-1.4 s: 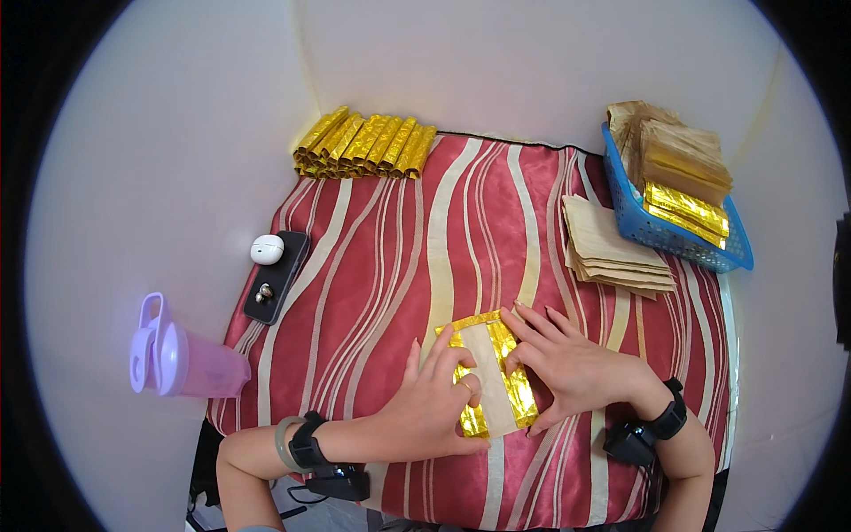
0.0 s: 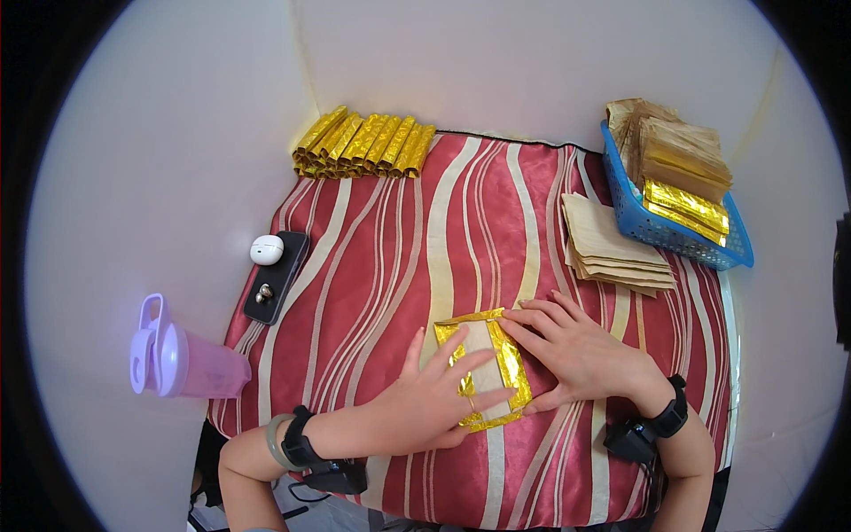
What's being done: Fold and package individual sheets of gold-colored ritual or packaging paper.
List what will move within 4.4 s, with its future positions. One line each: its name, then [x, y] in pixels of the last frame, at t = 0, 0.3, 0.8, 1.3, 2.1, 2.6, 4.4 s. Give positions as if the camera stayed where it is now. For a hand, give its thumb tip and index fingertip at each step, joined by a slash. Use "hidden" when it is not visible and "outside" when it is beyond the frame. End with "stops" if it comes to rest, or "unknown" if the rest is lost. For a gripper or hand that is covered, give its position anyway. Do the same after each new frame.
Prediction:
gold foil paper sheet: [481, 370] [480, 368] [468, 349] [463, 335] [476, 343] stops
left hand: [463, 432]/[513, 390] [481, 432]/[515, 411] [454, 421]/[455, 406] [432, 400]/[433, 370] [435, 395]/[436, 379] [437, 396]/[432, 385] [436, 399]/[462, 382]
right hand: [525, 408]/[507, 321] [519, 410]/[505, 318] [509, 359]/[506, 306] [544, 350]/[543, 342] [549, 364]/[542, 355] [538, 369]/[543, 361] [544, 371]/[529, 357]

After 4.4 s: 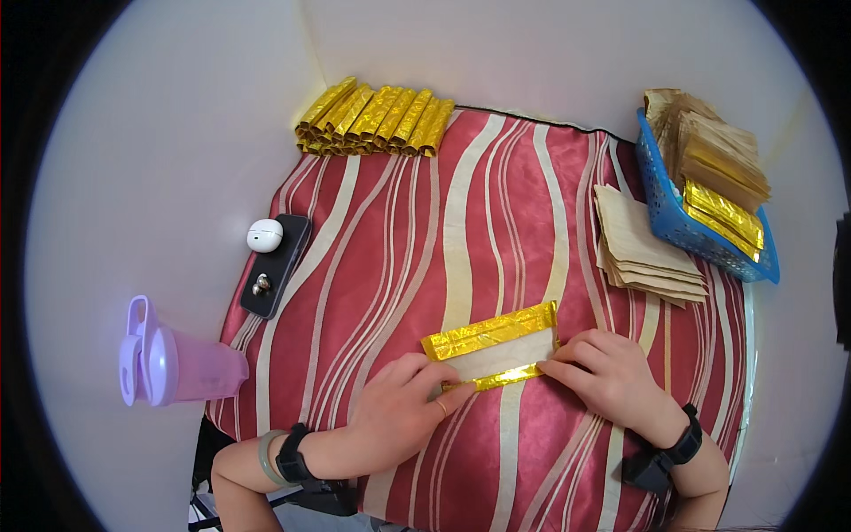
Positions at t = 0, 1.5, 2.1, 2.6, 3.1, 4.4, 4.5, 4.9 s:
gold foil paper sheet: [495, 350] [495, 360] [493, 347] [500, 347] [492, 345] [496, 332] [494, 330] [494, 325]
left hand: [446, 405]/[475, 388] [429, 431]/[442, 408] [435, 392]/[440, 379] [437, 392]/[438, 380] [444, 381]/[441, 364] [439, 341]/[440, 330] [438, 342]/[439, 330] [440, 330]/[439, 320]
right hand: [563, 380]/[549, 365] [575, 399]/[557, 367] [560, 376]/[554, 356] [527, 378]/[514, 361] [537, 373]/[519, 354] [550, 328]/[549, 314] [549, 327]/[546, 310] [546, 322]/[546, 304]

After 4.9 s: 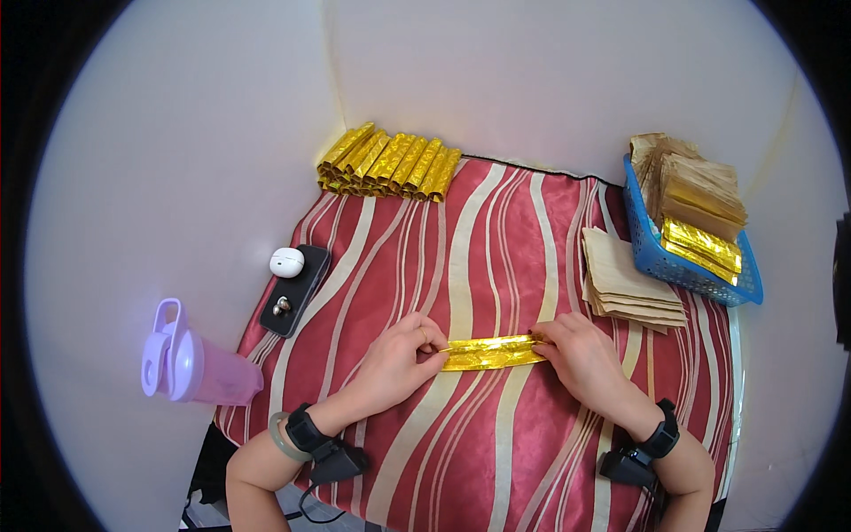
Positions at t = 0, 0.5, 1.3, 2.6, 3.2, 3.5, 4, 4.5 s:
left hand: [442, 356]/[442, 347] [440, 353]/[445, 340] [435, 379]/[440, 380] [449, 373]/[498, 376] [446, 385]/[492, 376] [444, 384]/[491, 377] [406, 382]/[464, 376] [399, 385]/[457, 379]
right hand: [538, 350]/[538, 334] [541, 346]/[546, 337] [552, 370]/[542, 358] [551, 384]/[522, 366] [549, 395]/[523, 368] [512, 433]/[514, 360] [498, 448]/[517, 355] [470, 447]/[480, 356]

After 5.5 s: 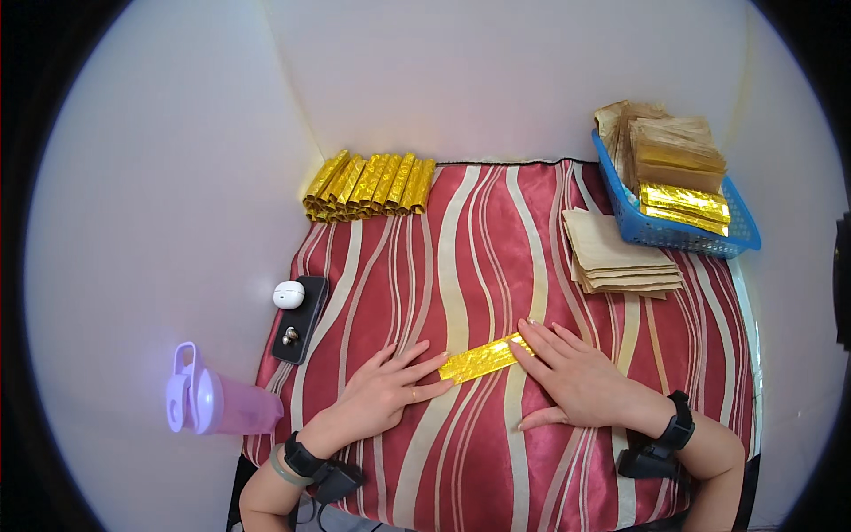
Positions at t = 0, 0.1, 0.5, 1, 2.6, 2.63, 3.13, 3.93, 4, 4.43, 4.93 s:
gold foil paper sheet: [493, 356] [492, 356] [494, 352] [490, 357] [500, 382] [498, 382] [496, 377] [497, 376] [497, 375] [497, 379] [500, 382]
left hand: [402, 395]/[449, 383] [398, 386]/[429, 381] [496, 399]/[509, 345] [461, 424]/[466, 365] [447, 391]/[460, 374] [445, 386]/[457, 370] [454, 403]/[460, 397] [459, 409]/[453, 399] [460, 409]/[453, 399] [462, 411]/[451, 402] [458, 413]/[463, 403]
right hand: [518, 431]/[518, 341] [517, 432]/[511, 346] [515, 433]/[503, 353] [507, 427]/[500, 353] [555, 386]/[553, 374] [552, 386]/[551, 376] [558, 394]/[547, 378] [544, 384]/[550, 368] [543, 385]/[551, 369] [545, 385]/[552, 370] [552, 392]/[542, 376]

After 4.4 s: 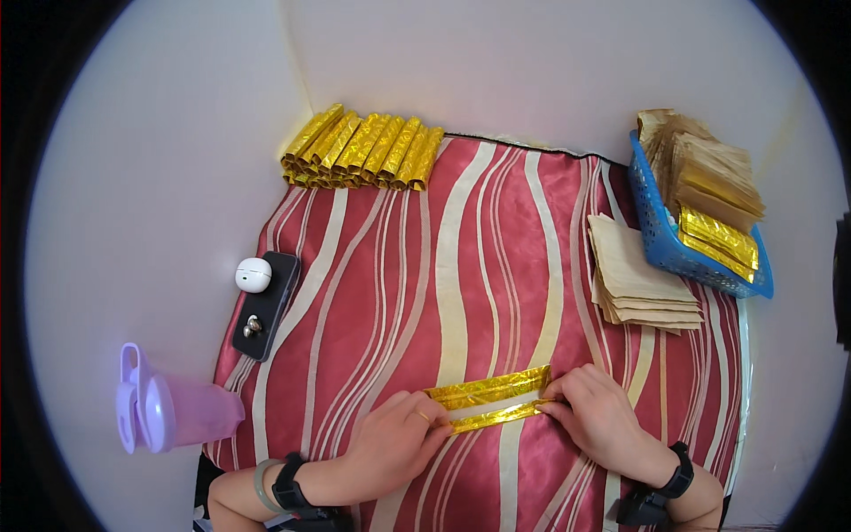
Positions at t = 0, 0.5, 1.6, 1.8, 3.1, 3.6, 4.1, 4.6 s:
left hand: [449, 432]/[438, 422] [445, 435]/[452, 425] [402, 455]/[432, 428] [401, 449]/[430, 431] [482, 396]/[510, 380] [437, 412]/[441, 405] [441, 444]/[436, 429] [444, 440]/[438, 433]
right hand: [543, 410]/[554, 397] [551, 421]/[543, 403] [551, 432]/[531, 408] [560, 430]/[540, 404] [549, 383]/[534, 366] [560, 391]/[535, 369] [556, 404]/[546, 388] [546, 405]/[548, 396]

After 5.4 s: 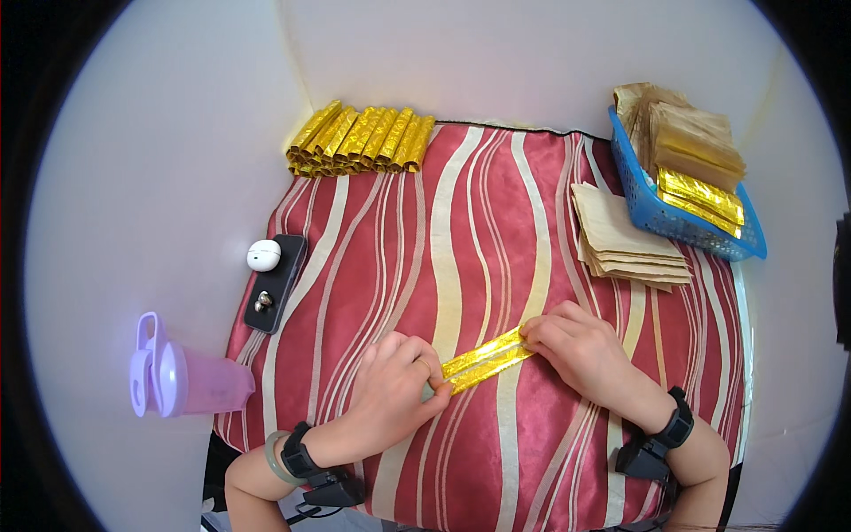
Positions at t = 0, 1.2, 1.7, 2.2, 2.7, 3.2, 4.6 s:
left hand: [441, 387]/[430, 384] [443, 387]/[478, 365] [446, 407]/[453, 384] [444, 389]/[440, 382] [441, 374]/[433, 368] [441, 362]/[428, 358] [448, 375]/[482, 348]
right hand: [537, 350]/[534, 338] [508, 450]/[502, 350] [528, 408]/[522, 337] [539, 350]/[524, 333] [530, 333]/[532, 322] [530, 333]/[530, 318] [542, 360]/[519, 341]

